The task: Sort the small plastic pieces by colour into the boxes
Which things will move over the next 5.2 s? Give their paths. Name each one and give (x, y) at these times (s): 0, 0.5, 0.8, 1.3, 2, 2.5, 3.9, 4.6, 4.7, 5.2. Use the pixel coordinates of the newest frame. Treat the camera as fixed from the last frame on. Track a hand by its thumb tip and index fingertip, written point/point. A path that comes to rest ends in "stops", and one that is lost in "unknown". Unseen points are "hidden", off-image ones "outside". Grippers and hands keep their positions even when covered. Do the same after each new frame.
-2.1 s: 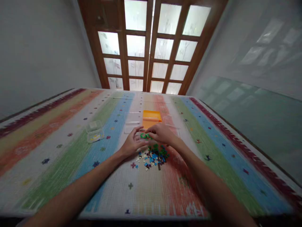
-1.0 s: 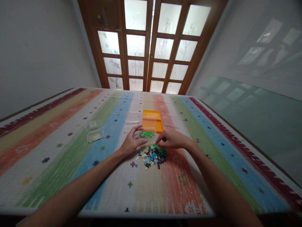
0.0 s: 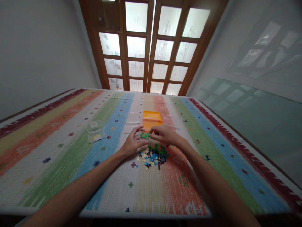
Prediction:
right hand: (150, 136)/(150, 136) (146, 135)/(145, 135) (147, 135)/(146, 135) (147, 135)/(146, 136) (147, 135)/(143, 134) (163, 144)/(160, 145) (166, 154)/(165, 158) (147, 135)/(144, 136) (146, 135)/(144, 136) (150, 132)/(148, 133)

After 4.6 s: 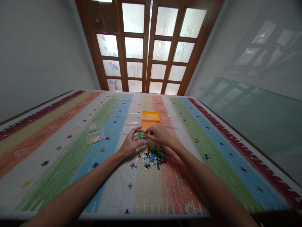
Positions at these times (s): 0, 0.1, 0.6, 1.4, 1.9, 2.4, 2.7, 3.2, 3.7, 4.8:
right hand: (146, 136)/(143, 136) (145, 135)/(143, 136) (149, 133)/(147, 134) (157, 145)/(156, 146) (146, 137)/(146, 136) (147, 137)/(144, 138) (154, 133)/(150, 134) (154, 149)/(148, 150) (153, 147)/(147, 148) (154, 148)/(153, 147)

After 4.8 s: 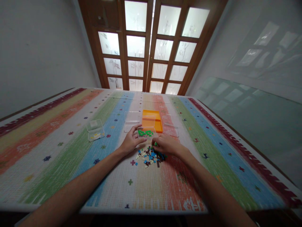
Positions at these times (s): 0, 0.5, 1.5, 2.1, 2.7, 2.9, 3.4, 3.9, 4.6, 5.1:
small green plastic piece: (155, 144) (155, 144) (151, 133) hidden hidden hidden hidden hidden hidden hidden
right hand: (154, 147)/(153, 145) (155, 147)/(151, 147) (153, 135)/(150, 135) (157, 141)/(152, 143) (153, 148)/(151, 149) (154, 144)/(152, 145) (148, 133)/(147, 132) (146, 132)/(146, 132) (144, 133)/(144, 133) (147, 132)/(144, 133)

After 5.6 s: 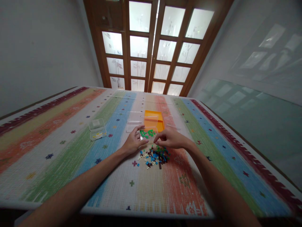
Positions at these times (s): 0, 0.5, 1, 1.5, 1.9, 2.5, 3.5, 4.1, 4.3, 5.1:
small green plastic piece: hidden hidden hidden hidden hidden hidden (159, 146) (159, 146) (160, 146) (158, 138)
left hand: (149, 141)/(145, 127) (150, 141)/(145, 128) (149, 142)/(144, 125) stops
right hand: (159, 143)/(154, 144) (155, 146)/(151, 147) (155, 146)/(153, 147) (152, 137)/(152, 137) (149, 136)/(150, 138) (157, 139)/(153, 138) (163, 147)/(160, 147) (162, 147)/(160, 145) (162, 146)/(161, 146) (160, 140)/(158, 139)

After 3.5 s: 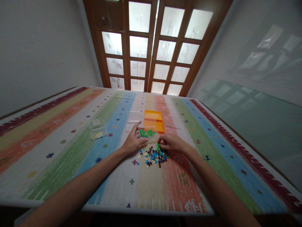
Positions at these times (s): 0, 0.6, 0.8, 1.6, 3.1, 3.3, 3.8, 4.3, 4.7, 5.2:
small green plastic piece: (159, 146) (159, 145) (159, 146) (158, 138) hidden hidden hidden hidden hidden hidden
right hand: (162, 146)/(159, 146) (161, 146)/(159, 144) (162, 145)/(160, 145) (159, 139)/(158, 138) (152, 136)/(148, 136) (152, 136)/(148, 137) (152, 135)/(147, 134) (151, 136)/(146, 135) (153, 137)/(148, 137) (151, 137)/(147, 138)

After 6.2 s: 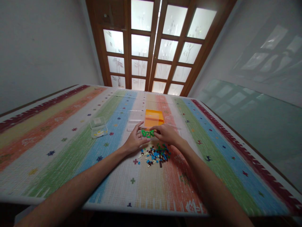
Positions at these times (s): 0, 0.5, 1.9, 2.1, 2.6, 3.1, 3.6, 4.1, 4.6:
right hand: (155, 132)/(150, 131) (150, 147)/(147, 148) (151, 134)/(148, 135) (154, 133)/(151, 133) (162, 144)/(159, 146) (161, 146)/(156, 148) (162, 148)/(157, 149) (163, 148)/(158, 148) (161, 146)/(160, 148)

